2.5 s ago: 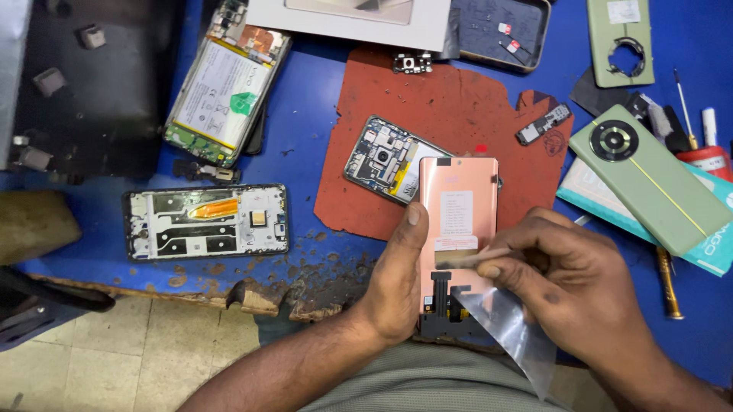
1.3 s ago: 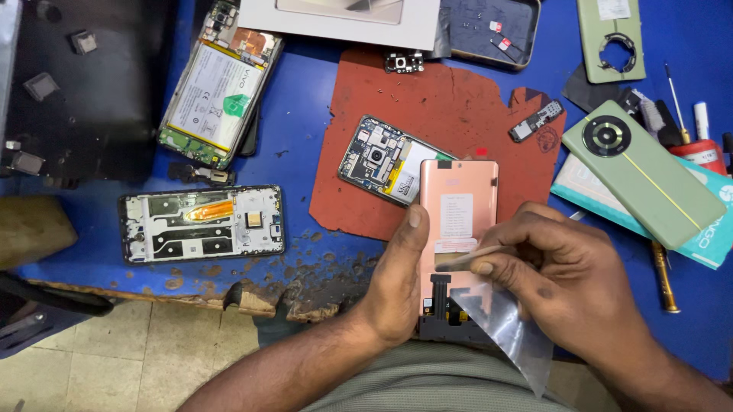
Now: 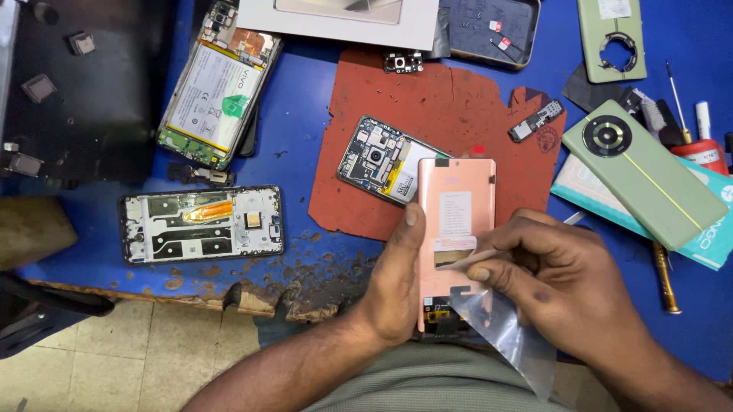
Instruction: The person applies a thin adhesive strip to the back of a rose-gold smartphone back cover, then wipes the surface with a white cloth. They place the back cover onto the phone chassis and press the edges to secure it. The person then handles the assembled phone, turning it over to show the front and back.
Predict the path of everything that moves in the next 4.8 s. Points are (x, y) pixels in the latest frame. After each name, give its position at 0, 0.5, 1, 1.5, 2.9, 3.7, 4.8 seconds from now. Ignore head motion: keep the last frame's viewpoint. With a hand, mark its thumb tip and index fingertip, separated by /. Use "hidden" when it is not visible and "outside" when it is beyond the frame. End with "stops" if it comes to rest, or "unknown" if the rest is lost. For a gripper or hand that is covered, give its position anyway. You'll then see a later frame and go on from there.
rose-gold phone display panel: (456, 243) (425, 215) (402, 199) (365, 200) (391, 213) (383, 214) (437, 219)
clear plastic bag: (512, 327) (593, 236) (568, 218) stops
flat black plastic piece: (456, 334) (435, 336) (419, 330) (526, 269) (571, 253) stops
white cloth: hidden hidden hidden hidden hidden outside (430, 273)
clear protective film with white labels: (455, 230) (423, 203) (397, 184) (361, 186) (388, 200) (381, 202) (437, 212)
left hand: (402, 205)/(479, 205) (366, 180)/(455, 189) (328, 154)/(432, 166) (284, 167)/(386, 147) (332, 183)/(424, 187) (323, 181)/(416, 179) (379, 191)/(460, 197)
right hand: (483, 270)/(478, 260) (590, 181)/(610, 161) (475, 360)/(452, 338) (536, 289)/(547, 287) unknown

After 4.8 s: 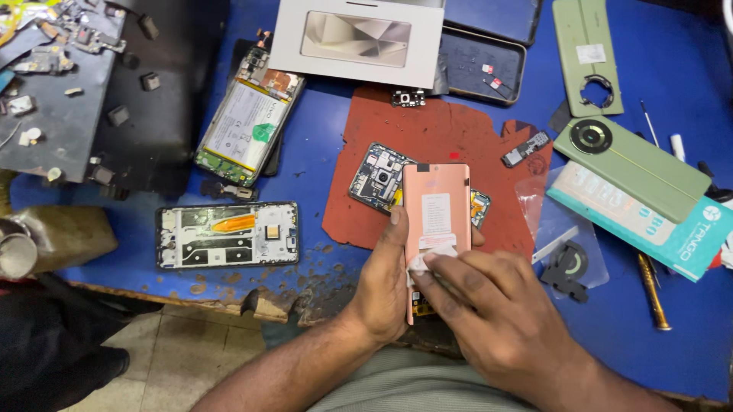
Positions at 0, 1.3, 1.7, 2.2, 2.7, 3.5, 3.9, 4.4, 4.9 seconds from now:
rose-gold phone display panel: (438, 235) (430, 232) (447, 231) (474, 229) (484, 251) (469, 263) (457, 262) (456, 264) (454, 270)
white cloth: (426, 261) (633, 250) (633, 263) (654, 251) stops
clear protective film with white labels: (438, 229) (428, 219) (444, 216) (472, 218) (485, 244) (470, 257) (457, 262) (457, 265) (456, 271)
left hand: (385, 209)/(459, 216) (377, 191)/(457, 199) (392, 186)/(472, 192) (421, 187)/(498, 191) (437, 216)/(515, 230) (424, 240)/(494, 247) (417, 249)/(481, 249) (418, 254)/(474, 250) (416, 262)/(472, 256)
right hand: (453, 305)/(428, 268) (658, 266)/(637, 255) (649, 284)/(640, 278) (656, 291)/(669, 288) (575, 232)/(585, 212) (516, 213)/(539, 187) (501, 223)/(527, 196) (503, 223)/(532, 205) (500, 230)/(553, 212)

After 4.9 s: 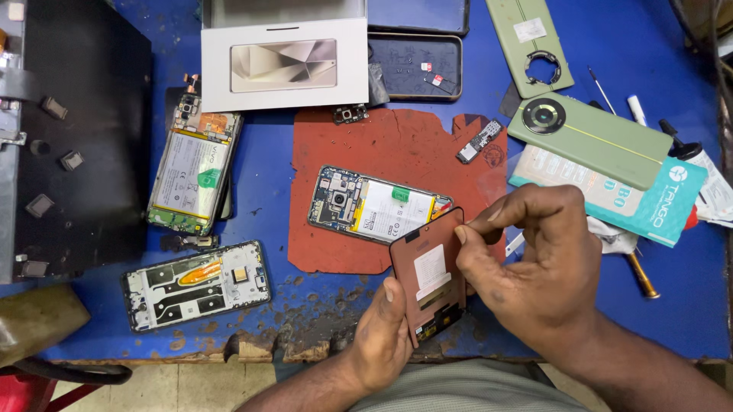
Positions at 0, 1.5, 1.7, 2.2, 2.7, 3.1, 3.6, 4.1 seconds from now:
clear protective film with white labels: (432, 278) (432, 281) (430, 281) (428, 279) (425, 275) (423, 266) (423, 266) (430, 261)
left hand: (387, 280)/(449, 257) (383, 283)/(450, 264) (380, 282)/(448, 265) (375, 274)/(446, 263) (375, 268)/(446, 256) (373, 256)/(443, 243) (376, 250)/(446, 246) (382, 248)/(450, 241)
right hand: (463, 233)/(508, 210) (455, 235)/(509, 230) (452, 237)/(508, 231) (442, 248)/(497, 244) (428, 264)/(476, 261) (426, 269)/(457, 266) (426, 277)/(448, 268) (440, 239)/(439, 206)

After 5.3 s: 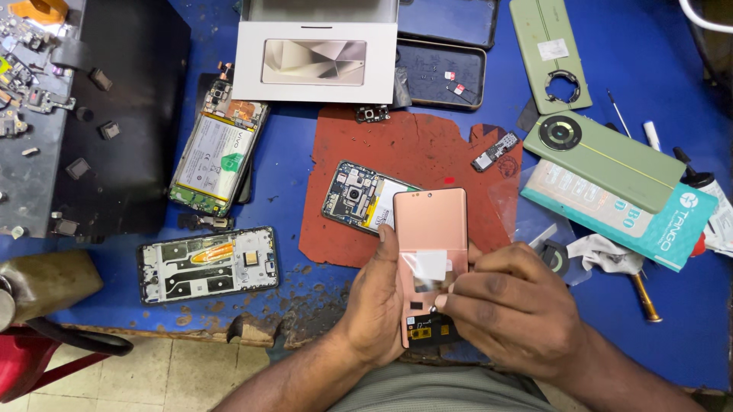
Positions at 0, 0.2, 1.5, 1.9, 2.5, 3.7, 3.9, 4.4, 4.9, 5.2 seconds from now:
rose-gold phone display panel: (432, 265) (432, 265) (401, 228) (390, 221) (373, 210) (373, 209) (366, 206) (365, 207) (370, 214) (372, 213)
clear protective film with white labels: (429, 272) (433, 286) (434, 347) (432, 358) (428, 365) (435, 370) (430, 375) (521, 406) (653, 132) (631, 108)
left hand: (376, 225)/(462, 246) (378, 220)/(461, 242) (338, 190)/(436, 199) (325, 187)/(422, 191) (299, 180)/(407, 176) (300, 174)/(403, 170) (292, 178)/(389, 160) (289, 177)/(382, 156) (297, 176)/(386, 157) (299, 175)/(393, 159)
right hand: (445, 308)/(445, 295) (451, 328)/(450, 314) outside/(473, 404) outside outside/(493, 405) (509, 411)/(497, 395) outside/(509, 399) (617, 315)/(623, 292) (682, 87)/(672, 85) (667, 58)/(655, 61)

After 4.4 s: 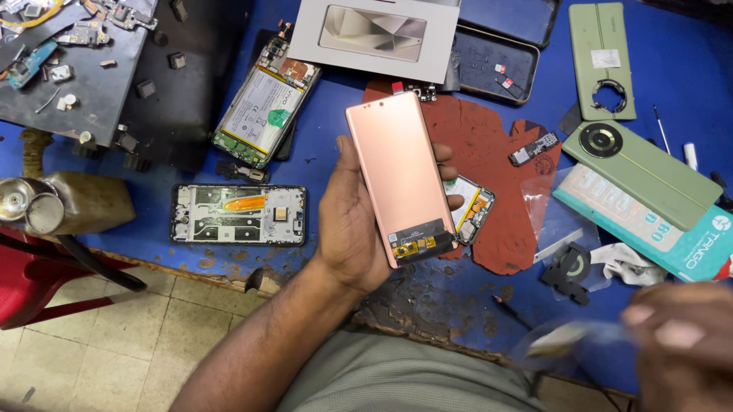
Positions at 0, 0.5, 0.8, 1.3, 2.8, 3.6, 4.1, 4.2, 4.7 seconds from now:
rose-gold phone display panel: (401, 179) (406, 185) (408, 183) (417, 181) (498, 208) (636, 98) (586, 48) (570, 43) (554, 44)
clear protective film with white labels: (567, 343) (710, 131) (690, 103) (717, 77) stops
phone chassis with battery: (470, 208) (470, 208) (470, 208) (470, 208) (470, 208) (470, 208) (439, 198) (438, 199) (438, 204)
left hand: (335, 136)/(426, 132) (343, 137)/(430, 133) (345, 136)/(437, 135) (371, 145)/(459, 141) (469, 211)/(474, 199) (395, 202)/(407, 159) (413, 221)/(442, 162) (412, 222)/(444, 163) (426, 229)/(448, 163)
right hand: (637, 320)/(647, 298) outside/(722, 109) (723, 80)/(709, 84) (668, 158)/(684, 131) (563, 236)/(477, 216) (616, 155)/(654, 108) (575, 91)/(599, 47) (563, 84)/(582, 34) (555, 90)/(582, 30)

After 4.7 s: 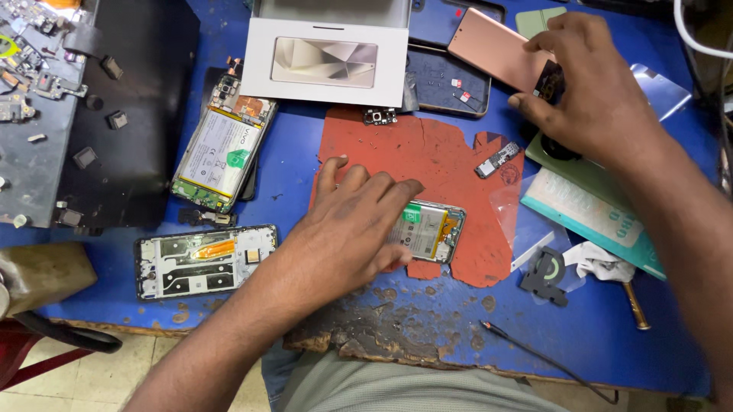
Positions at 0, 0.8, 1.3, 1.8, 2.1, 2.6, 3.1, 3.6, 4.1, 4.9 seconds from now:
phone chassis with battery: (412, 227) (415, 207) (415, 224) (437, 219) (462, 208) (443, 218) (456, 178) (420, 213) (399, 211) (374, 200)
flat teal and white box: (590, 222) (590, 222) (590, 222) (590, 222) (590, 222) (590, 222) (590, 222) (590, 222) (590, 222) (634, 230)
left hand: (404, 252)/(417, 186) (352, 222)/(324, 166) (424, 236)/(440, 235) (454, 266)/(443, 221) (442, 238)/(436, 220) (429, 228)/(423, 240) (460, 278)/(449, 220) (427, 241)/(438, 229) (409, 229)/(429, 238) (388, 225)/(407, 215)
right hand: (512, 99)/(530, 42) (456, 229)/(446, 220) (458, 256)/(465, 217) (475, 257)/(482, 216) (494, 249)/(471, 215) (476, 259)/(452, 229) (494, 245)/(475, 209) (473, 264)/(463, 208) (461, 321)/(465, 260) (531, 193)/(536, 174)

